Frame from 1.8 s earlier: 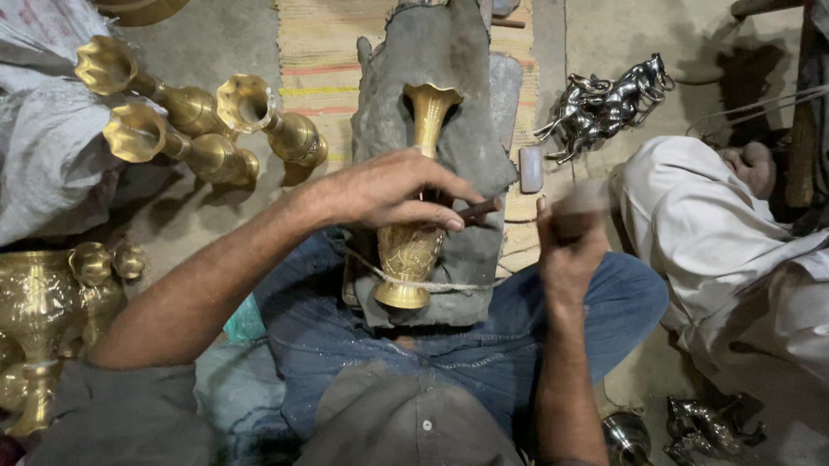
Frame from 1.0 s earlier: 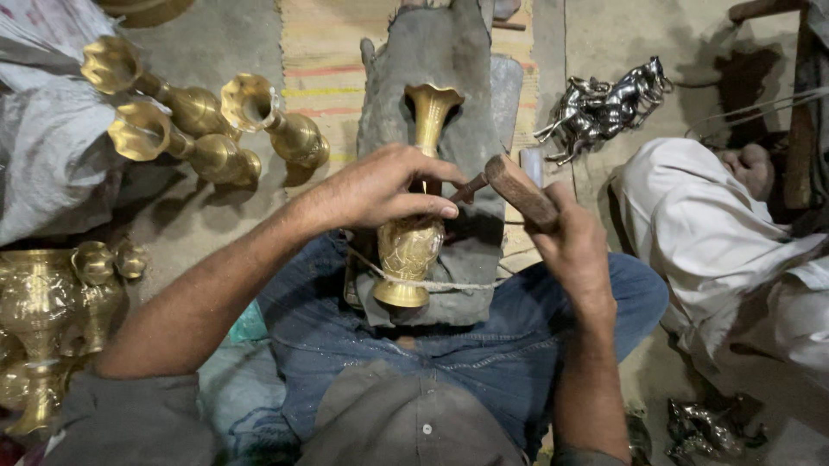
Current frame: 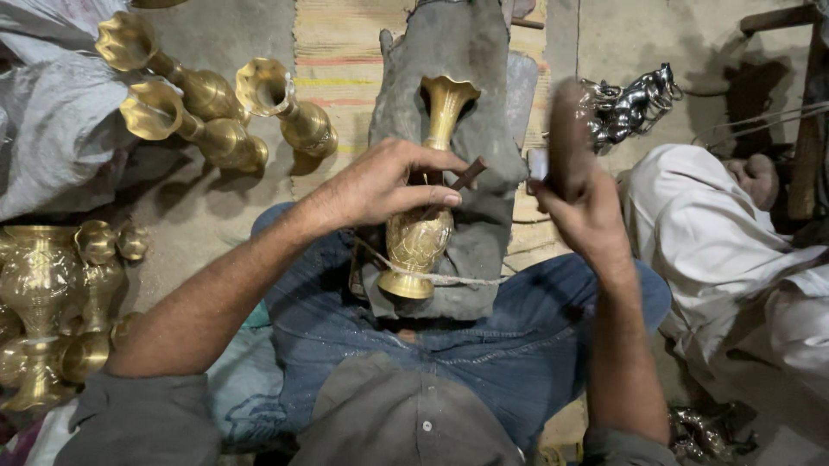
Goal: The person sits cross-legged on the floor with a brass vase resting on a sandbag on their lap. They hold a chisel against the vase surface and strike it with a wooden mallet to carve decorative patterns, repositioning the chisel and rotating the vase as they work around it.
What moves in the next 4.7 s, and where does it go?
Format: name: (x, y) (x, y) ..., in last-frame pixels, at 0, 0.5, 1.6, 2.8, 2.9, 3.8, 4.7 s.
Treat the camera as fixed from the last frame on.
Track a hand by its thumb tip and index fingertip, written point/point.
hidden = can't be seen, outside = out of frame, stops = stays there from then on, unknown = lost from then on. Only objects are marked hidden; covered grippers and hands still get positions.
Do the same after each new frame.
wooden mallet stick: (569, 142) (527, 167) (524, 156) (525, 152) (529, 139) (527, 146) (583, 163)
metal chisel: (464, 179) (459, 174) (446, 178) (436, 190) (435, 188) (433, 196) (448, 209)
left hand: (456, 202)/(468, 173) (451, 200)/(457, 166) (439, 200)/(441, 167) (431, 215)/(437, 180) (429, 214)/(433, 180) (422, 222)/(429, 191) (431, 233)/(448, 198)
right hand: (535, 192)/(547, 161) (537, 189)/(546, 162) (541, 171)/(547, 147) (533, 168)/(545, 145) (531, 167)/(544, 140) (535, 174)/(552, 156) (546, 192)/(570, 169)

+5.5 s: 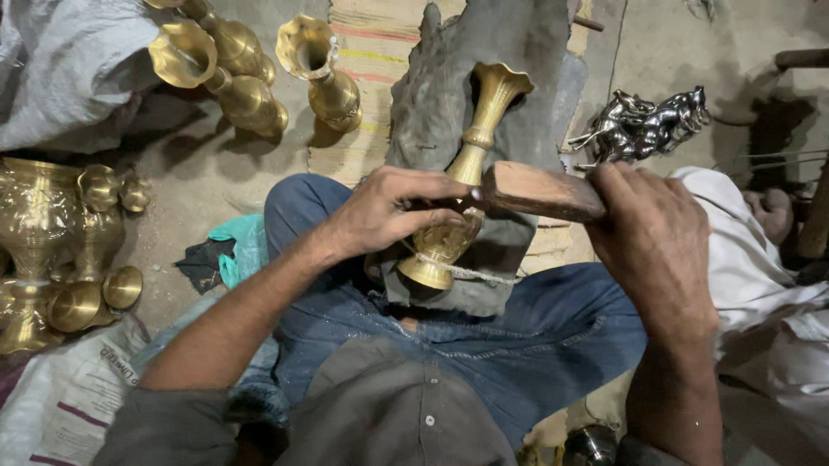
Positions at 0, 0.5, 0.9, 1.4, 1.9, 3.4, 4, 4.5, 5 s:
wooden mallet stick: (557, 194) (534, 126) (535, 85) (546, 83) (525, 130) (482, 149) (469, 154) (485, 172) (474, 193)
metal chisel: (466, 197) (422, 185) (435, 184) (448, 175) (422, 195) (405, 204) (394, 204) (387, 216) (381, 231)
left hand: (448, 217)/(467, 188) (439, 205)/(438, 181) (447, 208)/(450, 181) (456, 202)/(452, 173) (448, 201)/(448, 175) (424, 222)/(419, 194) (417, 217)/(403, 204) (417, 212)/(403, 197) (413, 215)/(388, 199)
right hand: (590, 199)/(604, 183) (551, 133)/(553, 107) (548, 123)/(560, 94) (568, 132)/(570, 108) (547, 126)/(544, 92) (526, 151)/(529, 129) (519, 162)/(518, 137) (517, 155)/(518, 130) (521, 177)/(505, 142)

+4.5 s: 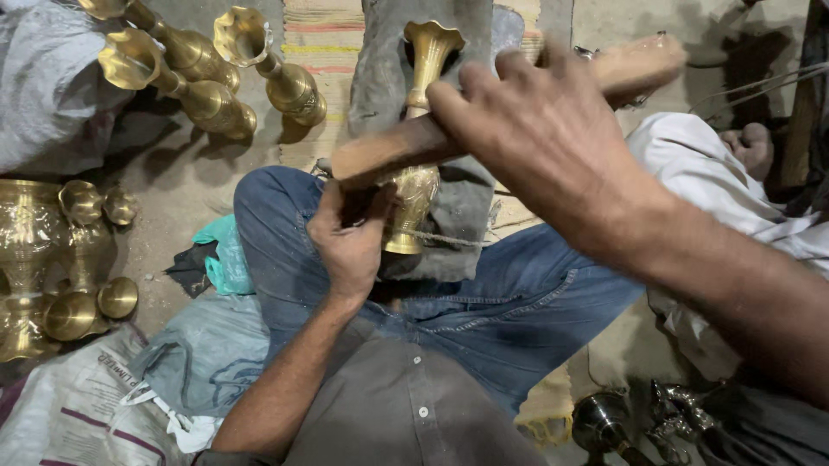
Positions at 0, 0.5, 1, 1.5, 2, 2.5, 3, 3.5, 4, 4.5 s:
wooden mallet stick: (434, 137) (426, 159) (426, 157) (407, 148) (461, 126) (511, 115) (487, 167) (481, 184) (484, 188) (502, 180)
metal chisel: (359, 201) (357, 217) (355, 206) (357, 198) (386, 185) (410, 167) (379, 195) (370, 225) (374, 227) (393, 208)
left hand: (389, 194)/(372, 180) (386, 198)/(360, 184) (383, 195)/(363, 183) (380, 194)/(361, 186) (405, 195)/(388, 173) (412, 190)/(405, 155) (403, 198)/(394, 171) (397, 209)/(388, 179) (405, 216)/(390, 192) (404, 217)/(389, 196)
right hand: (464, 116)/(458, 89) (472, 138)/(446, 103) (475, 143)/(462, 116) (457, 136)/(440, 107) (472, 151)/(501, 121) (520, 158)/(532, 134) (512, 161)/(521, 141) (511, 170)/(511, 150) (505, 179)/(515, 164) (523, 188)/(521, 159)

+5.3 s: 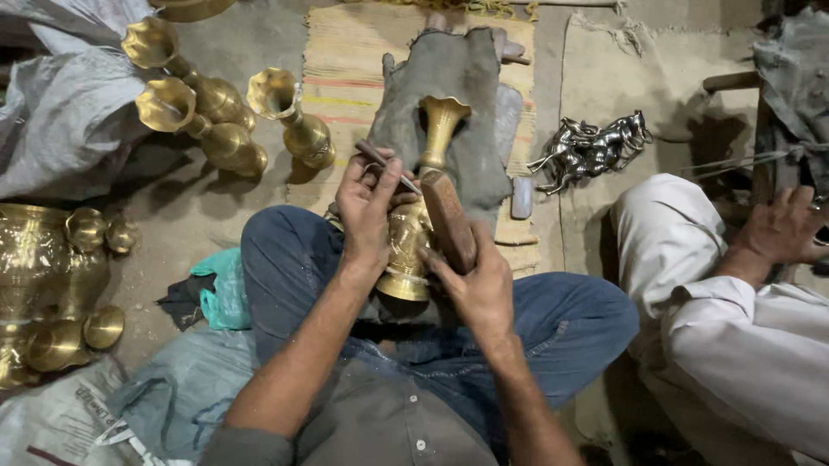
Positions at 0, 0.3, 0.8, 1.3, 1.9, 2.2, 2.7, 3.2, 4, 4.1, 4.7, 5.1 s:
wooden mallet stick: (449, 223) (484, 196) (449, 114) (394, 127) (406, 128) (407, 123) (437, 133) (450, 116) (478, 132) (472, 106) (489, 138) (485, 118)
metal chisel: (386, 164) (384, 194) (391, 207) (390, 212) (395, 211) (395, 207) (397, 207) (402, 200) (408, 193) (408, 191) (413, 193) (421, 189)
left hand: (392, 155)/(389, 146) (393, 192)/(384, 180) (407, 205)/(393, 202) (405, 210)/(390, 207) (411, 211)/(395, 200) (413, 207)/(397, 200) (417, 206)/(402, 196) (419, 202)/(407, 194) (426, 201)/(411, 197) (426, 204)/(414, 195) (431, 205)/(416, 190) (435, 208)/(420, 193)
right hand: (430, 255)/(467, 225) (469, 229)/(498, 194) (465, 104)/(462, 94) (437, 128)/(396, 95) (443, 112)/(419, 94) (441, 110)/(430, 94) (456, 107)/(457, 100) (468, 105)/(474, 94) (496, 109)/(488, 96) (491, 106)/(486, 96) (510, 129)/(515, 119) (510, 140)/(516, 120)

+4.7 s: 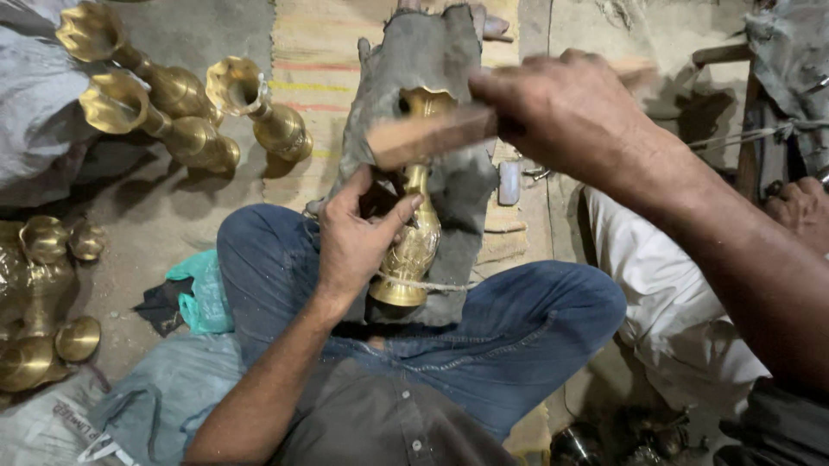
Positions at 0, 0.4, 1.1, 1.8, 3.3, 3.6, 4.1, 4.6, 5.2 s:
wooden mallet stick: (473, 124) (469, 104) (484, 149) (500, 155) (505, 187) (511, 185) (554, 174) (568, 174) (531, 204)
metal chisel: (396, 185) (404, 181) (412, 198) (418, 194) (446, 192) (451, 183) (452, 189) (449, 190) (444, 201)
left hand: (415, 197)/(399, 182) (419, 201)/(403, 185) (426, 210)/(407, 186) (420, 206)/(409, 173) (444, 214)/(452, 178) (441, 212)/(446, 177) (443, 215)/(451, 179) (438, 216)/(446, 183) (434, 228)/(445, 194)
right hand: (494, 114)/(500, 104) (495, 126)/(501, 105) (498, 138)/(509, 123) (518, 153)/(526, 136) (529, 211)/(537, 181) (507, 210)/(529, 189) (521, 211)/(525, 178) (515, 205)/(540, 183) (516, 219)/(536, 197)

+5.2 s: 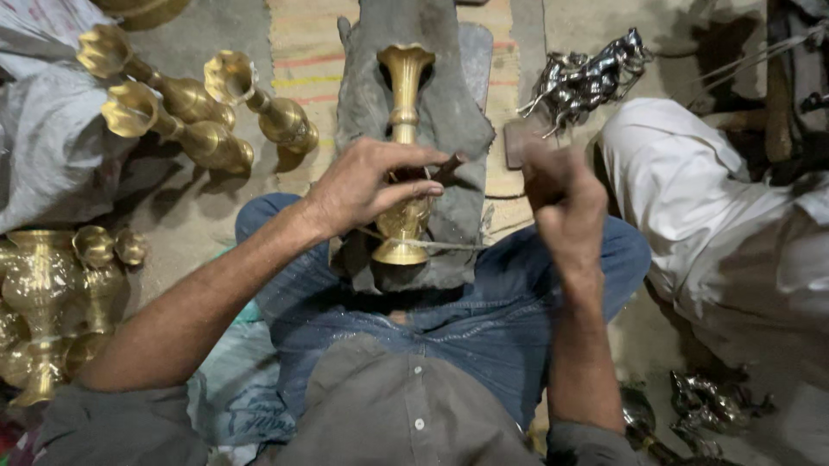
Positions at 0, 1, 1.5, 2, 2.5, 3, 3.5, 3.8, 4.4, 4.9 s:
wooden mallet stick: (541, 166) (556, 163) (509, 174) (515, 178) (548, 179) (611, 181) (628, 186) (566, 216) (625, 180) (490, 115)
metal chisel: (447, 170) (445, 172) (443, 179) (443, 184) (447, 192) (455, 201) (456, 211) (457, 217) (390, 175) (400, 172)
left hand: (439, 197)/(448, 163) (433, 200)/(446, 164) (432, 202)/(448, 167) (431, 208)/(447, 175) (434, 217)/(454, 184) (442, 224)/(467, 192) (442, 229)/(469, 200) (444, 237)/(474, 209) (415, 188)/(419, 155) (418, 184)/(402, 155)
right hand: (528, 184)/(546, 158) (530, 184)/(547, 167) (541, 197)/(541, 174) (532, 189)/(546, 177) (546, 193)/(556, 176) (573, 191)/(586, 174) (558, 179)/(574, 185) (570, 185)/(592, 189) (572, 182)/(595, 178) (512, 120)/(512, 96)

